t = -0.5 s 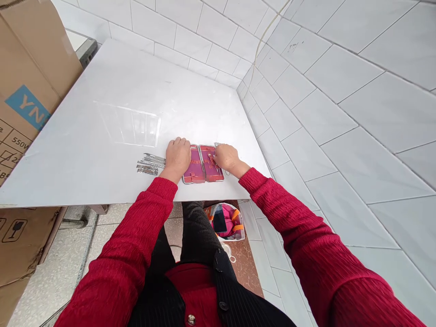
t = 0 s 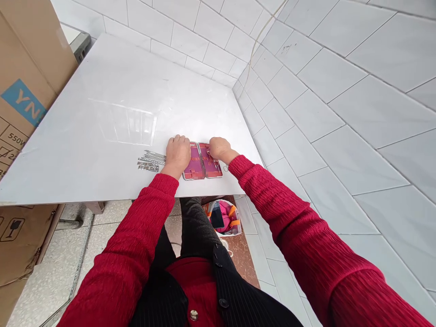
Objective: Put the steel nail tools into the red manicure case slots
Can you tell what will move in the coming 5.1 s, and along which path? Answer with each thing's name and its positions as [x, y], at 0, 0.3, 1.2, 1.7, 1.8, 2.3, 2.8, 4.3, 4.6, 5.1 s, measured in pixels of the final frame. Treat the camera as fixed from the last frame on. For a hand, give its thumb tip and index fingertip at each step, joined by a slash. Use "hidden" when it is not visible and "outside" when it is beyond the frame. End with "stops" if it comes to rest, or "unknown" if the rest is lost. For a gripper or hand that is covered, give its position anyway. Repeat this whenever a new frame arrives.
small steel nail clipper: hidden hidden [208, 156] [208, 156] [208, 156] [211, 155] [212, 153] [227, 146] [226, 149] [226, 152]
left hand: [189, 146]/[190, 147] [189, 147]/[190, 147] [189, 145]/[190, 147] [190, 144]/[191, 146] [190, 144]/[190, 146] [190, 145]/[190, 146] [190, 145]/[190, 147] [193, 138]/[194, 138] [195, 161]/[196, 158] [192, 182]/[196, 174]
right hand: [213, 156]/[211, 154] [216, 155]/[215, 155] [218, 147]/[217, 150] [221, 151]/[219, 154] [217, 154]/[218, 159] [214, 158]/[214, 159] [214, 156]/[217, 158] [225, 137]/[225, 141] stops

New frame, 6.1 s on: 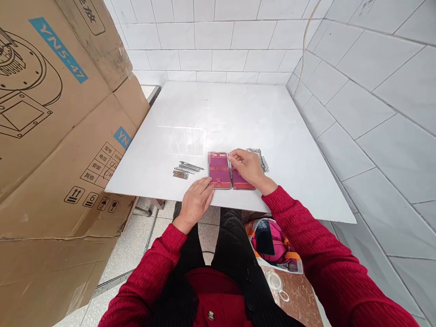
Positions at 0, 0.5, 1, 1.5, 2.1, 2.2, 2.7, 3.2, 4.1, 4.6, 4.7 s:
slim steel nail pick: hidden hidden [187, 165] [185, 165] [186, 162] [188, 161] [211, 152] [210, 158] stops
right hand: [230, 158]/[229, 162] [189, 170]/[191, 176] [189, 168]/[189, 172] [186, 167]/[188, 171] [189, 164]/[189, 166] [192, 162]/[191, 165] [214, 155]/[208, 146] [213, 157]/[207, 148] [215, 153]/[209, 155] [214, 155]/[210, 157] [214, 156]/[210, 158]

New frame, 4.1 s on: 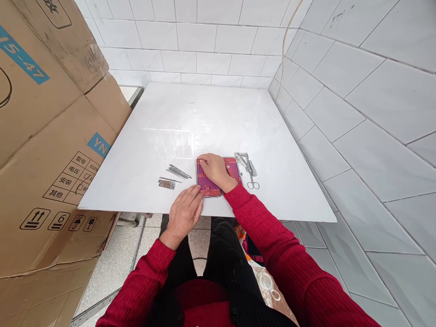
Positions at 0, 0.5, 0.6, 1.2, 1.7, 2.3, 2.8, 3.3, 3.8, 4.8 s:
thin steel cuticle rod: [170, 179] [170, 179] [170, 179] [170, 179] [170, 179] [171, 180] [172, 178] [202, 160] [202, 162] [201, 163]
left hand: [201, 202]/[206, 194] [201, 202]/[206, 195] [200, 202]/[206, 195] [200, 203]/[205, 196] [201, 203]/[204, 199] [200, 204]/[201, 206] [200, 203]/[204, 199] [200, 203]/[206, 195] stops
right hand: [202, 160]/[197, 162] [202, 162]/[197, 164] [202, 163]/[198, 165] [202, 166]/[199, 168] [180, 178]/[181, 184] [171, 183]/[172, 182] [174, 177]/[174, 179] [202, 164]/[198, 151] [203, 162]/[199, 152] [203, 159]/[200, 155]

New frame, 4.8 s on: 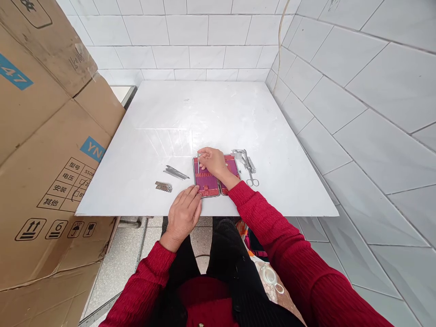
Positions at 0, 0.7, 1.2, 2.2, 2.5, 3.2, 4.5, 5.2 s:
steel cuticle pusher: hidden hidden hidden [176, 174] [176, 174] [174, 173] [199, 162] [199, 165]
right hand: [200, 159]/[197, 155] [200, 161]/[196, 160] [201, 161]/[197, 166] [200, 168]/[199, 171] [196, 167]/[194, 169] [179, 175]/[180, 179] [198, 162]/[194, 152] [201, 159]/[194, 159]

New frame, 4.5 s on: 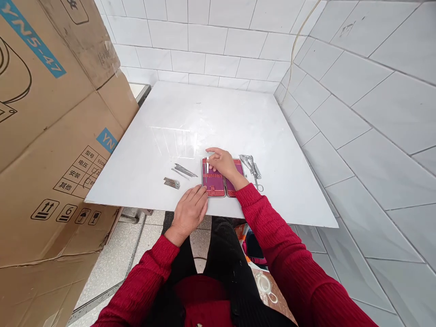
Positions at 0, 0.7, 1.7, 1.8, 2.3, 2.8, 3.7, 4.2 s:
right hand: [208, 162]/[204, 152] [210, 160]/[203, 159] [212, 161]/[203, 163] [213, 161]/[204, 162] [203, 162]/[198, 162] [217, 160]/[213, 160] [216, 162]/[212, 162] [189, 171]/[189, 176]

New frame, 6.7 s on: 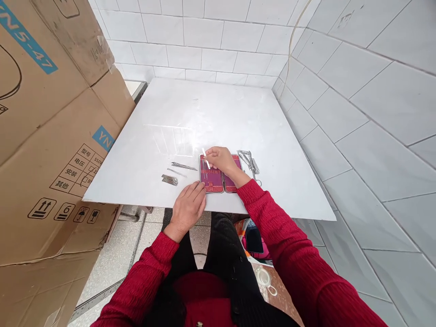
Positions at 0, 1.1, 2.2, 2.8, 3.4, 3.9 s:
flat steel nail file: [206, 158] [209, 159] [209, 167] [210, 158] [208, 161] [209, 165]
left hand: [204, 198]/[209, 191] [203, 192]/[208, 188] [210, 173]/[210, 177] [209, 188]/[209, 186] stops
right hand: [206, 159]/[206, 157] [206, 155]/[210, 154] [210, 162]/[208, 163] [212, 151]/[212, 149] [214, 152]/[207, 153] [213, 156]/[206, 159]

